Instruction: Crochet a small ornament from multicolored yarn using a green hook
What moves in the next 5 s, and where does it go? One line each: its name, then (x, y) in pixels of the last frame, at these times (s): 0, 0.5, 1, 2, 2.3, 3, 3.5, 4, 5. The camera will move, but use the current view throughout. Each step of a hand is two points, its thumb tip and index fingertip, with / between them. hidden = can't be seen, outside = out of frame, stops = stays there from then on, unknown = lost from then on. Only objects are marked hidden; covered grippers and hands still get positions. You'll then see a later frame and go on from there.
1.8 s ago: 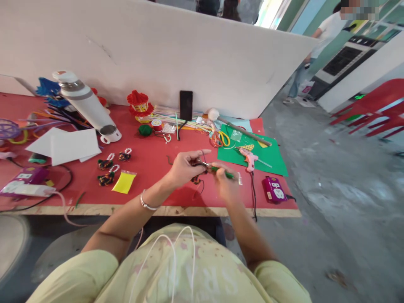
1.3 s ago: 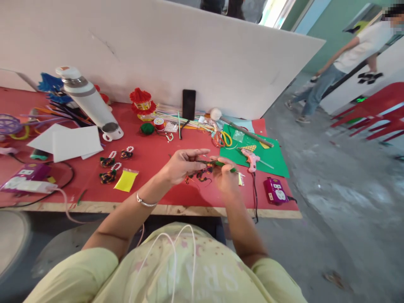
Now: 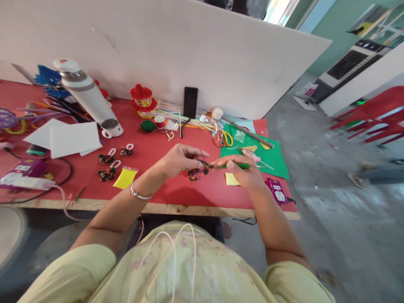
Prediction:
green-handled crochet hook: (234, 165) (223, 171) (219, 174) (220, 178) (229, 175) (225, 173) (231, 169) (229, 170) (225, 172)
left hand: (204, 167)/(208, 157) (209, 166)/(211, 153) (209, 164)/(210, 154) (213, 162)/(211, 148) (208, 166)/(211, 156) (212, 168)/(212, 152) (210, 172)/(213, 159) (209, 163)/(209, 154) (212, 165)/(213, 153)
right hand: (225, 165)/(217, 166) (216, 168)/(210, 163) (210, 177)/(212, 167) (210, 171)/(212, 164) (217, 176)/(216, 165) (220, 169)/(216, 163) (226, 171)/(219, 167) (212, 174)/(209, 168) (215, 169)/(212, 163)

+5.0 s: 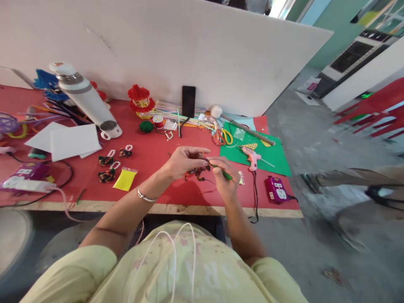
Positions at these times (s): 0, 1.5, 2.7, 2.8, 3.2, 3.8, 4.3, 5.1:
green-handled crochet hook: (222, 172) (217, 176) (233, 174) (231, 174) (233, 173) (240, 171) (225, 175) (231, 167)
left hand: (209, 164)/(210, 152) (213, 164)/(210, 150) (210, 174)/(214, 164) (213, 173)/(215, 162) (210, 169)/(212, 157) (211, 174)/(213, 167) (213, 165)/(211, 152) (205, 164)/(207, 156)
right hand: (212, 169)/(209, 163) (208, 171)/(209, 165) (221, 177)/(216, 169) (221, 174)/(215, 168) (219, 175)/(217, 166) (230, 178)/(223, 171) (214, 171)/(212, 166) (216, 169)/(213, 167)

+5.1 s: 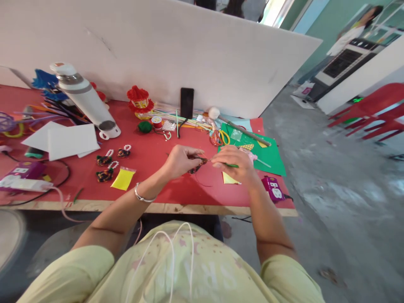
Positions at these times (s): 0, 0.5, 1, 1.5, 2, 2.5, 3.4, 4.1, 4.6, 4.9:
green-handled crochet hook: (228, 165) (214, 176) (228, 164) (216, 171) (211, 173) (227, 166) (224, 168) (219, 172) (225, 163) (229, 160)
multicolored yarn crochet piece: (197, 163) (199, 168) (192, 167) (196, 162) (198, 162) (192, 166) (191, 167) (195, 160) (198, 172) (198, 169)
left hand: (203, 162)/(205, 155) (204, 161)/(206, 152) (197, 167)/(203, 161) (205, 159)/(205, 149) (207, 159)/(205, 150) (200, 163)/(203, 156) (199, 166)/(202, 159) (206, 165)/(206, 150) (204, 170)/(209, 163) (204, 170)/(207, 161)
right hand: (213, 167)/(210, 165) (203, 169)/(203, 164) (216, 166)/(210, 166) (207, 167)/(205, 161) (202, 167)/(202, 161) (215, 169)/(210, 162) (211, 171)/(209, 163) (209, 168)/(206, 162) (223, 161)/(213, 162) (225, 157)/(217, 161)

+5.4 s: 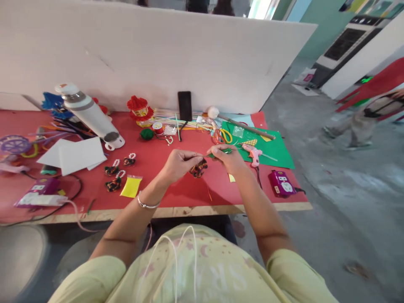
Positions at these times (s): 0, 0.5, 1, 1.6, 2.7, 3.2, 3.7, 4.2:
green-handled crochet hook: (220, 152) (210, 136) (208, 136) (207, 138) (213, 141) (217, 146) (222, 156) (224, 157)
multicolored yarn crochet piece: (200, 166) (198, 156) (196, 155) (196, 156) (200, 157) (202, 159) stops
left hand: (204, 158)/(205, 159) (196, 145)/(196, 147) (194, 145)/(195, 146) (193, 146)/(195, 148) (198, 148)/(199, 153) (201, 149)/(202, 154) (204, 152)/(205, 153) (205, 151)/(206, 152)
right hand: (212, 148)/(208, 152) (203, 150)/(200, 152) (199, 150)/(199, 152) (199, 150)/(199, 153) (201, 150)/(202, 155) (205, 150)/(203, 149) (213, 150)/(206, 153) (218, 146)/(207, 152)

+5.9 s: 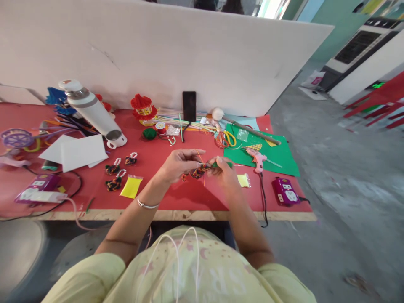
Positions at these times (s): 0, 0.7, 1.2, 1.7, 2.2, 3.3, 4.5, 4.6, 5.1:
green-handled crochet hook: hidden (213, 174) (231, 170) (223, 170) (218, 172) (228, 172) (223, 164) (225, 164) (228, 161)
multicolored yarn crochet piece: (200, 169) (207, 155) (201, 168) (202, 167) (198, 170) (192, 174) (200, 173) (198, 173) (197, 169)
left hand: (202, 166)/(205, 153) (203, 159)/(202, 148) (199, 165)/(203, 158) (207, 161)/(205, 150) (204, 160)/(204, 150) (197, 171)/(205, 163) (204, 167)/(208, 152) (203, 167)/(208, 153) (200, 162)/(203, 150)

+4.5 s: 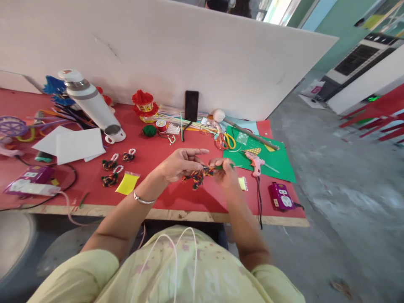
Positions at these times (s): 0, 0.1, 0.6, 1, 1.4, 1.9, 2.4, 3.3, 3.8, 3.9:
green-handled crochet hook: (223, 167) (226, 166) (229, 164) (219, 175) (220, 175) (227, 169) (217, 179) (228, 182) (236, 183) (236, 183)
multicolored yarn crochet piece: (199, 174) (198, 174) (196, 170) (197, 163) (195, 168) (197, 173) (201, 169) (194, 176) stops
left hand: (204, 169)/(209, 153) (203, 168)/(208, 154) (200, 163)/(204, 151) (204, 158)/(199, 140) (200, 164)/(204, 148) (204, 166)/(210, 154) (211, 164)/(207, 148) (202, 168)/(206, 155) (202, 171)/(210, 161) (203, 172)/(210, 161)
right hand: (225, 160)/(215, 164) (223, 160)/(217, 165) (221, 159)/(215, 162) (209, 168)/(204, 161) (208, 177)/(205, 167) (225, 164)/(216, 169) (209, 172)/(207, 165) (216, 186)/(212, 174) (222, 183)/(216, 176) (222, 183)/(216, 176)

